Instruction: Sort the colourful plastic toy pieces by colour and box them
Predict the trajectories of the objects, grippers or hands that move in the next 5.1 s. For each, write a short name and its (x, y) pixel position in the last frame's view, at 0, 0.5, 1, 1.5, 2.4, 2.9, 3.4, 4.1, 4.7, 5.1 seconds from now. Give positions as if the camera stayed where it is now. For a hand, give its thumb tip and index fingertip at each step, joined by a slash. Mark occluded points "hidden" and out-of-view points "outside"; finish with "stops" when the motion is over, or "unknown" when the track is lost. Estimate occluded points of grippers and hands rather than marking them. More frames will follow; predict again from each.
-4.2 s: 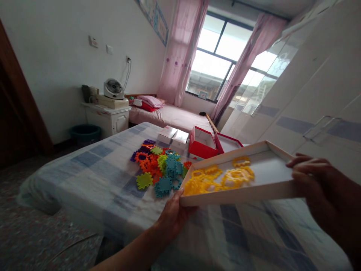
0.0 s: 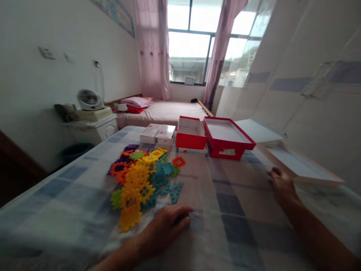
pile of colourful plastic toy pieces: (141, 181) (142, 181) (147, 173) (150, 169) (161, 177) (159, 179) (161, 180) (163, 182) (166, 183) (168, 183)
left hand: (187, 221)/(195, 214) (139, 204)/(128, 173) (158, 195)/(157, 171) (197, 195)/(194, 173) (147, 158)/(142, 149) (182, 178)/(186, 166) unknown
right hand: (265, 170)/(267, 168) (200, 176)/(201, 167) (197, 182)/(194, 172) (198, 182)/(194, 172) (198, 183)/(194, 172) (198, 182)/(193, 173) (198, 182)/(193, 173) (198, 181)/(193, 172) (221, 171)/(218, 165) (220, 173)/(217, 167)

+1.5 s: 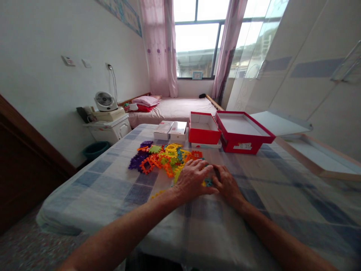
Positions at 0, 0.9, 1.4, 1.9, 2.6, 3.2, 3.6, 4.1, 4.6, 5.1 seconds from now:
pile of colourful plastic toy pieces: (168, 163) (177, 171) (178, 171) (180, 173) (182, 174) (184, 175) (186, 176) (191, 180) (189, 182) (197, 184)
left hand: (216, 187)/(212, 166) (164, 152)/(158, 144) (200, 171)/(203, 160) unknown
right hand: (215, 176)/(210, 166) (215, 176)/(210, 166) (215, 176)/(209, 167) (214, 176)/(209, 167) (215, 175)/(210, 166) (238, 166)/(235, 160) (237, 167)/(233, 161) (235, 168)/(231, 162) (237, 169)/(231, 162) (238, 166)/(231, 161)

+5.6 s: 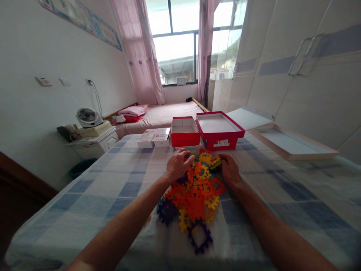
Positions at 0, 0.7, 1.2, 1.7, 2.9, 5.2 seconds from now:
pile of colourful plastic toy pieces: (192, 192) (192, 181) (195, 178) (193, 181) (199, 181) (199, 180)
yellow plastic window piece: hidden hidden (190, 205) (214, 213) stops
left hand: (193, 156)/(193, 154) (217, 244)/(226, 216) (181, 225)/(189, 183) (173, 230)/(180, 184) (170, 158)/(171, 156) (176, 160)/(181, 162)
right hand: (223, 160)/(219, 156) (223, 160)/(220, 156) (231, 164)/(226, 160) stops

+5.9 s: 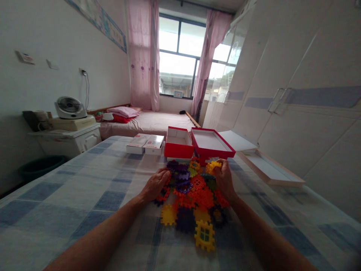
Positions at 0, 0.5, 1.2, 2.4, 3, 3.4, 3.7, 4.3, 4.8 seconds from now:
yellow plastic toy piece: (213, 167) (258, 183) stops
yellow plastic toy piece: (195, 167) (195, 167) (195, 165) (194, 167) (195, 166) (212, 163) (253, 177) (266, 198) (266, 198)
purple plastic frame piece: (218, 216) (218, 216) (218, 216) (218, 216) (218, 216) (218, 216) (218, 216) (218, 216) (217, 204)
right hand: (217, 166)/(217, 162) (257, 176)/(260, 173) (193, 168)/(194, 162) (198, 168)/(195, 161) (198, 171)/(196, 162) (215, 161)/(213, 160) (253, 174)/(254, 173) (221, 210)/(210, 201) (220, 200)/(217, 198)

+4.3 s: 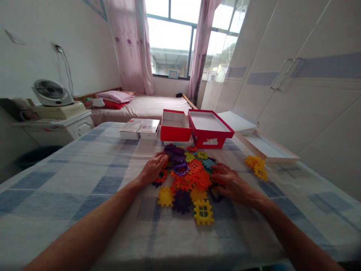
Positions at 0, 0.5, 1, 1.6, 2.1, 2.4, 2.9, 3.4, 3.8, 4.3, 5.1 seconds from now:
yellow plastic toy piece: hidden hidden (215, 178) (212, 177) (229, 173) (258, 165) (248, 164) stops
yellow plastic window piece: (203, 212) (203, 212) (203, 212) (203, 212) (203, 212) (203, 212) (203, 212) (203, 212) (203, 212) (203, 212) (203, 204)
yellow plastic toy piece: hidden hidden hidden hidden hidden hidden hidden hidden hidden (223, 194) (205, 200)
purple plastic frame piece: (216, 193) (215, 182) (228, 172) (225, 167) (225, 167) (225, 167) (225, 167) (221, 169) stops
orange plastic toy piece: (217, 178) (225, 177) (233, 176) (234, 176) (234, 177) (234, 177) (234, 176) (223, 181) stops
left hand: (166, 156)/(170, 158) (166, 156)/(170, 158) (166, 156)/(170, 159) (166, 156)/(170, 159) (166, 157)/(171, 159) (167, 157)/(170, 159) (167, 157)/(170, 160) (167, 157)/(171, 159) (196, 194)/(203, 182) (187, 181)/(187, 177) (173, 164)/(176, 161)
right hand: (218, 187)/(208, 180) (217, 178)/(215, 177) (235, 168)/(233, 156) (216, 182)/(214, 176) (238, 169)/(230, 166) (266, 160)/(261, 160) (233, 178)/(235, 171) (219, 180)/(218, 172) (205, 175)/(205, 176) (227, 188)/(222, 188) (208, 202)/(208, 190)

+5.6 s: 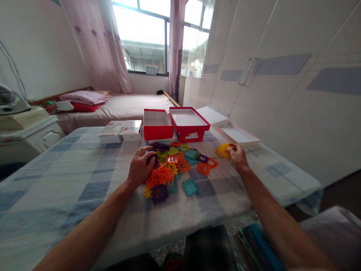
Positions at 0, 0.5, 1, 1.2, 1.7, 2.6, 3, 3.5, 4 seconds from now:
yellow plastic toy piece: hidden hidden (171, 163) (180, 159) (224, 151) hidden hidden hidden hidden
yellow plastic toy piece: hidden hidden (170, 170) (170, 170) (168, 171) (207, 158) (223, 153) stops
purple square toy piece: (160, 193) (160, 193) (160, 193) (160, 193) (160, 193) (160, 193) (160, 193) (155, 193) (179, 181)
left hand: (154, 157)/(157, 155) (171, 184)/(174, 166) (156, 159)/(159, 158) (149, 155)/(153, 153) (148, 155)/(153, 153) (150, 156)/(153, 153) (149, 156)/(153, 153) (148, 156)/(153, 153) (143, 153)/(147, 148)
right hand: (228, 147)/(228, 144) (187, 177)/(181, 168) (179, 165)/(176, 165) (184, 160)/(181, 161) (173, 170)/(170, 166) unknown

